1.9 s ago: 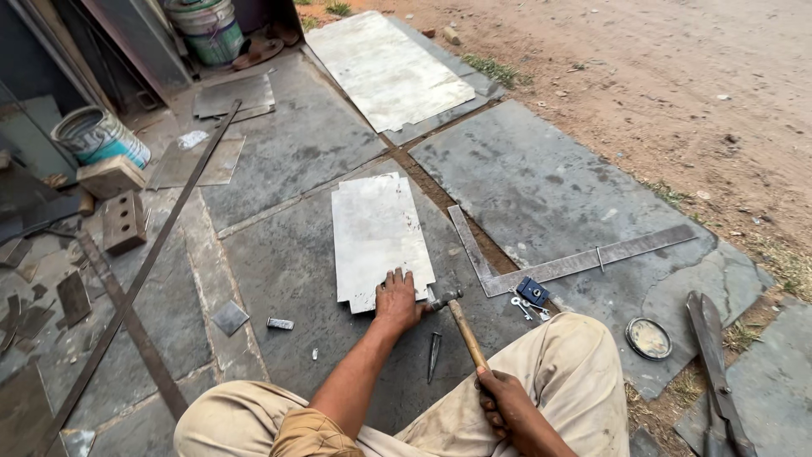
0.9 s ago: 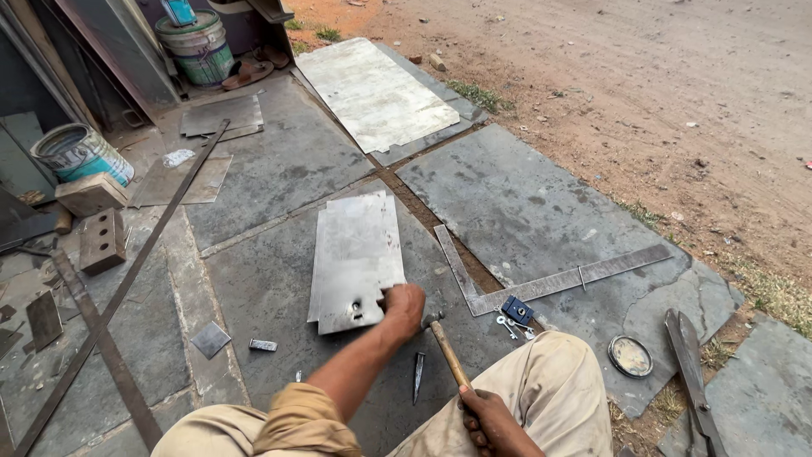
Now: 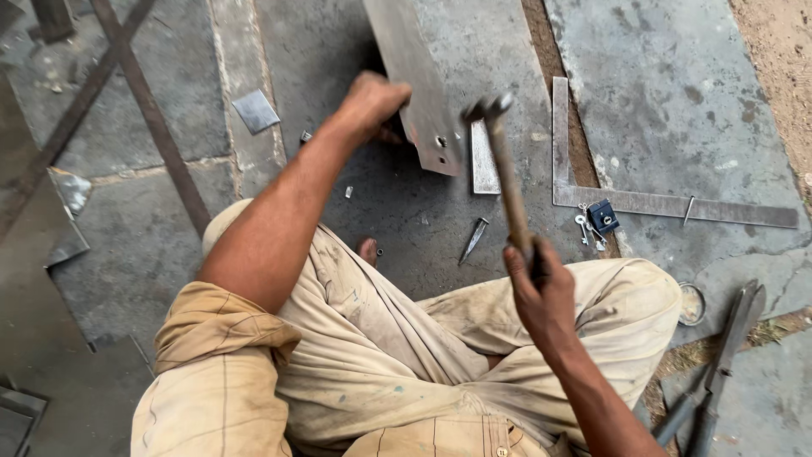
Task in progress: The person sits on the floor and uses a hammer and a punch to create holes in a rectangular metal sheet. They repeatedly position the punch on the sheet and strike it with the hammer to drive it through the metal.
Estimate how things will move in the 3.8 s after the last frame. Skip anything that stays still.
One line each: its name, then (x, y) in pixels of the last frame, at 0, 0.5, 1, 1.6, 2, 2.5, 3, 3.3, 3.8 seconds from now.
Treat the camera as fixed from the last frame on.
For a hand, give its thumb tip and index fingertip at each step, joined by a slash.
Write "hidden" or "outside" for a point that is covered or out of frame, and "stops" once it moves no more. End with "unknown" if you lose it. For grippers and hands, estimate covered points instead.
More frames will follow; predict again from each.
notched rectangular metal sheet: (416, 70) (414, 92) (390, 94) (385, 98) (388, 109) (397, 122) (396, 108) stops
wooden-handled hammer: (511, 190) (476, 216) (525, 236) (461, 236) (538, 241) (455, 237) (461, 237) (461, 232) (457, 229)
left hand: (407, 99)/(405, 108) (410, 96)/(404, 101) (357, 121)/(346, 121) (344, 143)/(328, 156) (352, 152)/(331, 168) (366, 164)/(344, 183) (388, 168)/(379, 160) (410, 189)/(398, 181) (408, 184)/(398, 178)
right hand: (510, 252)/(515, 245) (494, 259)/(504, 232) (515, 247)/(502, 262) (462, 249)/(458, 266) (525, 249)/(509, 262) (461, 265)/(459, 286) (461, 272)/(478, 243) (460, 269)/(473, 235) (458, 271)/(471, 237)

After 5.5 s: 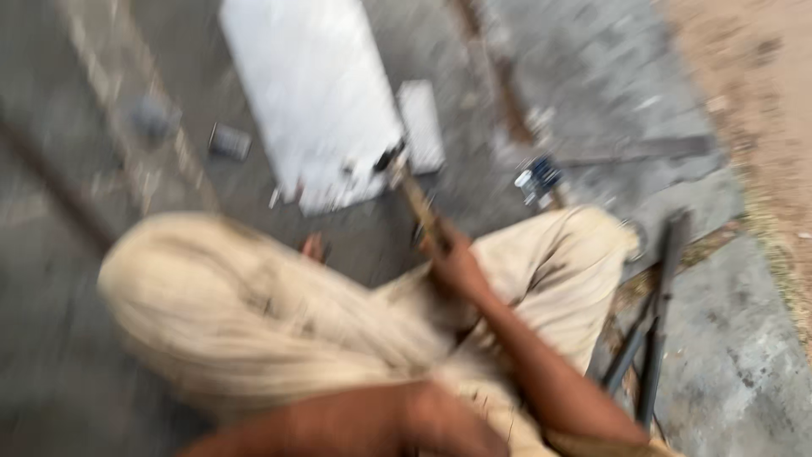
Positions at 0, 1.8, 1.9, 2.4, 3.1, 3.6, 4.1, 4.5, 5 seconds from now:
notched rectangular metal sheet: (317, 89) (317, 89) (317, 89) (317, 89) (317, 89) (310, 47) (309, 39) stops
wooden-handled hammer: (421, 209) (368, 178) (326, 177) (331, 162) (352, 163) (354, 136) (334, 164) (353, 161) (334, 176)
left hand: outside (518, 431)/(548, 422) (514, 429)/(542, 421) (487, 455)/(511, 445) (277, 104)/(280, 108) (299, 127)/(302, 136) (304, 126)/(307, 132) (307, 127)/(315, 124) (309, 130)/(312, 132)
right hand: (418, 234)/(432, 208) (409, 183)/(412, 191) (395, 189)/(399, 198) (383, 185)/(398, 195) (379, 186)/(396, 195) (387, 186)/(399, 195) (378, 186)/(397, 196) (389, 193)/(406, 205) (378, 190)/(396, 199)

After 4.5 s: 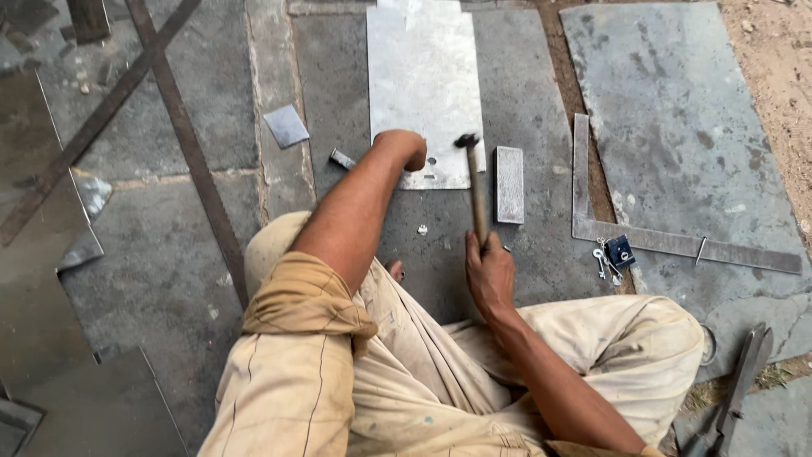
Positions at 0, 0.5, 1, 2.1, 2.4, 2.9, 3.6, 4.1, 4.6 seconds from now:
notched rectangular metal sheet: (424, 91) (424, 89) (424, 90) (468, 76) (514, 137) (501, 196) (504, 193) stops
wooden-handled hammer: (477, 201) (457, 209) (472, 203) (519, 323) stops
dark blue lock with keys: (617, 255) (617, 255) (617, 255) (612, 254) (607, 252) (672, 221) (601, 230) (564, 188) (564, 193)
left hand: (403, 162)/(408, 160) (404, 165)/(404, 167) (400, 160)/(399, 164) (438, 111)/(433, 111) (514, 214)/(510, 205) (515, 294)/(498, 274) (489, 294)/(470, 299) (474, 264)/(468, 272) (489, 275)/(487, 270)
right hand: (467, 236)/(478, 252) (457, 231)/(470, 244) (458, 223)/(473, 236) (599, 246)/(620, 224) (597, 248)/(612, 244) (671, 216)/(655, 209) (594, 215)/(597, 212) (573, 190)/(570, 178) (575, 195)/(567, 179)

